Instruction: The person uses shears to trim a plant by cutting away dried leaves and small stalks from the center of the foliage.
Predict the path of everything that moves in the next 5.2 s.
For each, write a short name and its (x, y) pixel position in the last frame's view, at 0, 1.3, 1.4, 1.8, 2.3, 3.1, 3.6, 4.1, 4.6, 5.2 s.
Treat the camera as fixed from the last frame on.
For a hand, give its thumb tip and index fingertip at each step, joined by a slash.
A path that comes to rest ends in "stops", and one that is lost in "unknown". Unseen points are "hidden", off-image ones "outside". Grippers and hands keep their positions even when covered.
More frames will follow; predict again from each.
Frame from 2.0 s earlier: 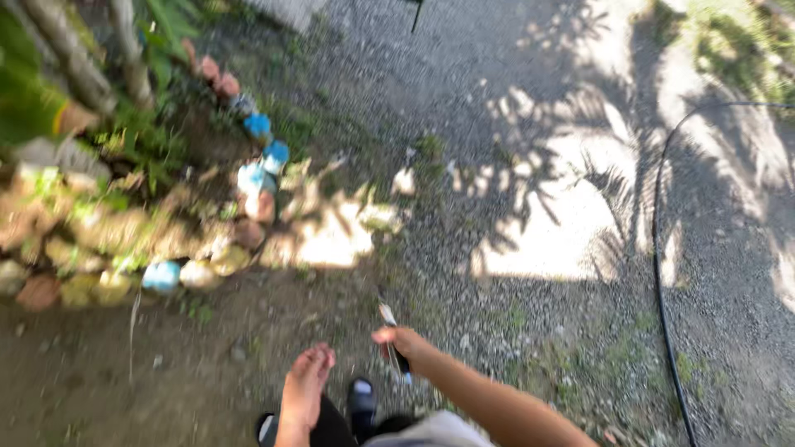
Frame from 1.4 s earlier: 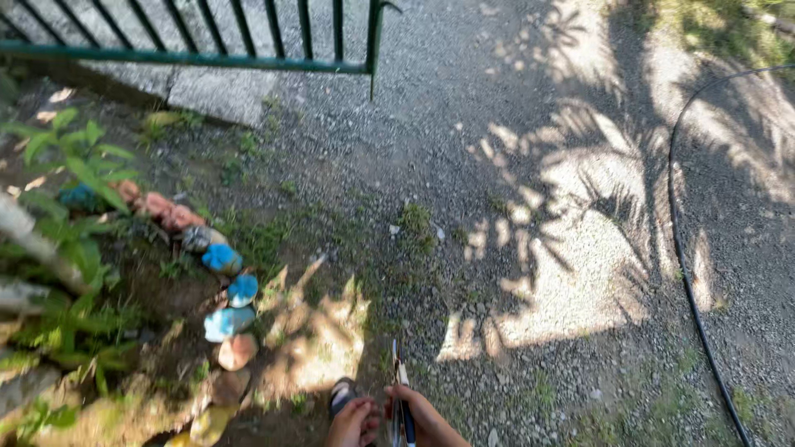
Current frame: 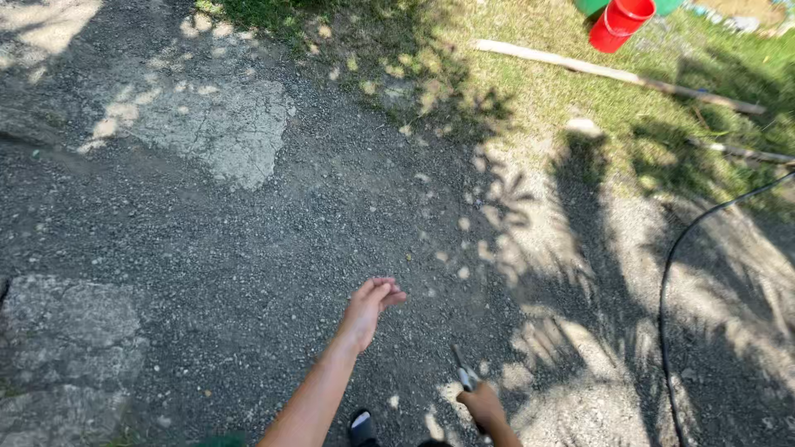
pruning shears with black and white handles: (468, 380) outside outside outside outside outside outside outside outside outside
left hand: (385, 287)/(391, 285) outside outside outside outside outside outside outside outside outside
right hand: (458, 397)/(470, 402) outside outside outside outside outside outside outside outside outside

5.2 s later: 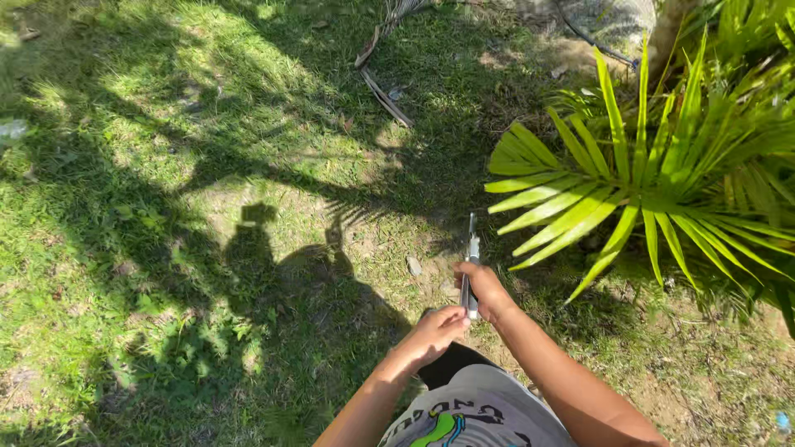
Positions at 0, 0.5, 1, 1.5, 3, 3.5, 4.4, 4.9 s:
pruning shears with black and white handles: (472, 261) (409, 82) (451, 33) (586, 41) (629, 80) (633, 77) (584, 127) (587, 120)
left hand: (471, 323)/(470, 311) (397, 106)/(408, 95) (430, 10)/(422, 29) outside (581, 62)/(597, 43) (632, 92)/(631, 99) (594, 76)/(594, 85) (592, 69)/(593, 76)
right hand: (455, 250)/(451, 255) (395, 84)/(399, 92) (434, 27)/(427, 36) (578, 29)/(565, 43) (619, 61)/(608, 85) (629, 58)/(624, 90) (595, 106)/(581, 126) (598, 102)/(582, 120)

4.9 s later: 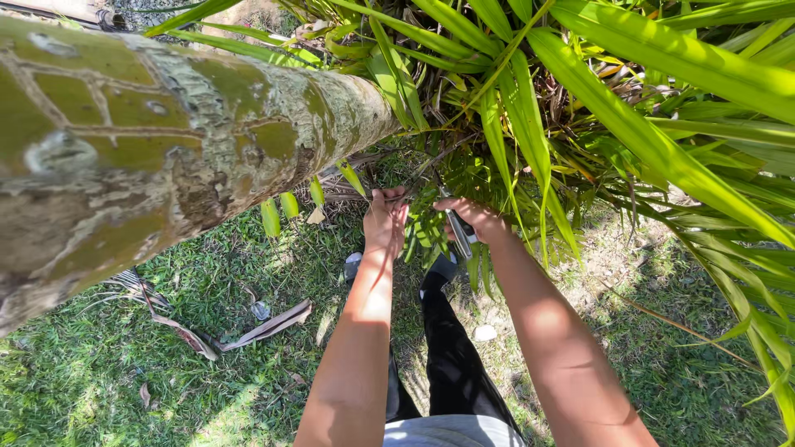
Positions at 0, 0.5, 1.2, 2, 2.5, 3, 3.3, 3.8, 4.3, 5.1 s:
pruning shears with black and white handles: (453, 219) (444, 215) (442, 202) (465, 218) (463, 232) (451, 238) (455, 230) (458, 216) (526, 247) (521, 257)
left hand: (374, 190)/(390, 197) (372, 185)/(387, 192) (353, 194)/(370, 197) (448, 174)/(450, 167) (429, 163)/(437, 152) (418, 184)/(419, 177) (418, 206)/(414, 209) (384, 204)/(384, 198) (400, 183)/(413, 180) (448, 162)/(450, 160)
right hand: (436, 204)/(442, 212) (428, 203)/(434, 214) (423, 198)/(434, 212) (457, 209)/(451, 215) (452, 217)/(446, 223) (449, 216)/(437, 220) (454, 213)/(437, 212) (455, 209)/(443, 211) (519, 264)/(504, 261) (515, 277)/(502, 268)

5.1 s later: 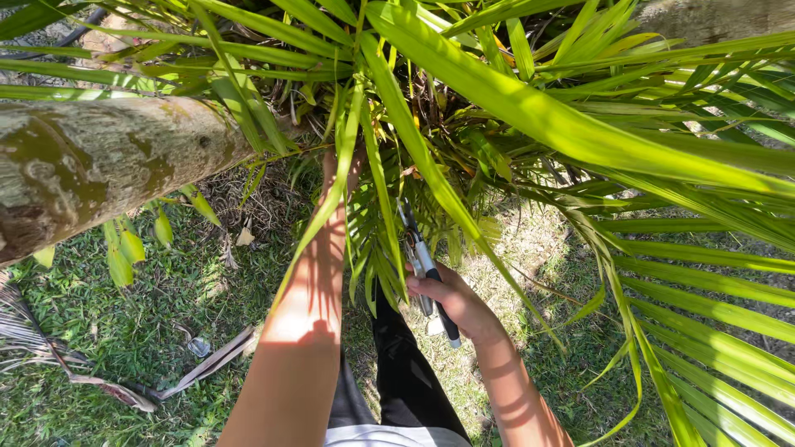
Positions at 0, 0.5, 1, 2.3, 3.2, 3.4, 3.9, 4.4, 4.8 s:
pruning shears with black and white handles: (420, 261) (420, 270) (399, 281) (423, 267) (424, 260) (431, 268) (402, 267) (380, 215) (387, 186)
left hand: (361, 169)/(363, 166) (270, 204)/(274, 199) (344, 163)/(348, 143) (401, 169)/(400, 169) (396, 157)/(394, 154) (407, 155)/(404, 152) (368, 163)/(371, 160) (347, 181)/(351, 182) (347, 185)/(350, 181)
right hand: (414, 283)/(406, 275) (413, 287)/(402, 275) (392, 306)/(386, 291) (414, 289)/(403, 275) (412, 280)/(407, 267) (422, 290)/(413, 280) (390, 291)/(388, 276) (354, 194)/(372, 193) (356, 174)/(373, 169)

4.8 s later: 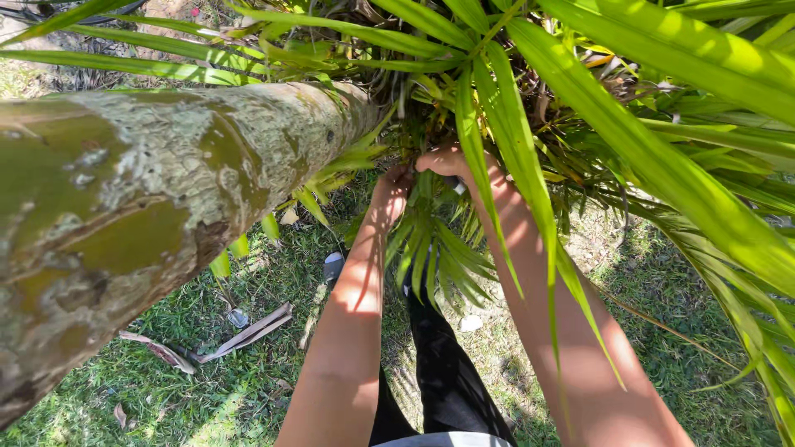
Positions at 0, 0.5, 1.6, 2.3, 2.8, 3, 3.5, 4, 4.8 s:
pruning shears with black and white handles: (455, 181) hidden (527, 247) (497, 233) (513, 224) (510, 221) (498, 203) (538, 251) outside
left hand: (411, 176)/(413, 172) (410, 179)/(415, 174) (343, 203)/(342, 193) (439, 179)/(442, 180) (437, 174)/(442, 177) (436, 173)/(442, 177) (433, 175)/(442, 170) (298, 276)/(303, 266) (478, 355)/(483, 325)
right hand: (425, 166)/(440, 162) (422, 168)/(444, 157) (508, 251)/(505, 249) (488, 245)/(502, 232) (485, 204)/(487, 180) (488, 184)/(475, 168) (460, 182)/(452, 187) (523, 254)/(521, 264) outside

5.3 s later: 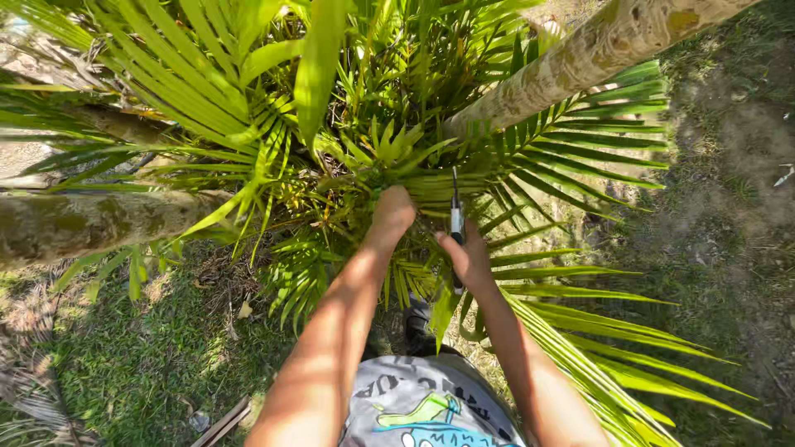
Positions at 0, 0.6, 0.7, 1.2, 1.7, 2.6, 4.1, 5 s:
pruning shears with black and white handles: (456, 223) (445, 224) (447, 220) (436, 224) (455, 224) (446, 218) (431, 228) (420, 229)
left hand: (410, 198)/(409, 199) (393, 126)/(389, 123) (386, 118)/(382, 113) (334, 128)/(331, 112) (423, 189)/(423, 189) (328, 253)/(326, 257) (376, 241)/(381, 238) (383, 254)/(387, 252)
right hand: (441, 233)/(456, 221) (428, 236)/(453, 221) (427, 234)/(448, 222) (414, 235)/(427, 229) (438, 231)/(446, 232) (433, 235)/(449, 223) (437, 246)/(446, 221) (409, 248)/(433, 226)

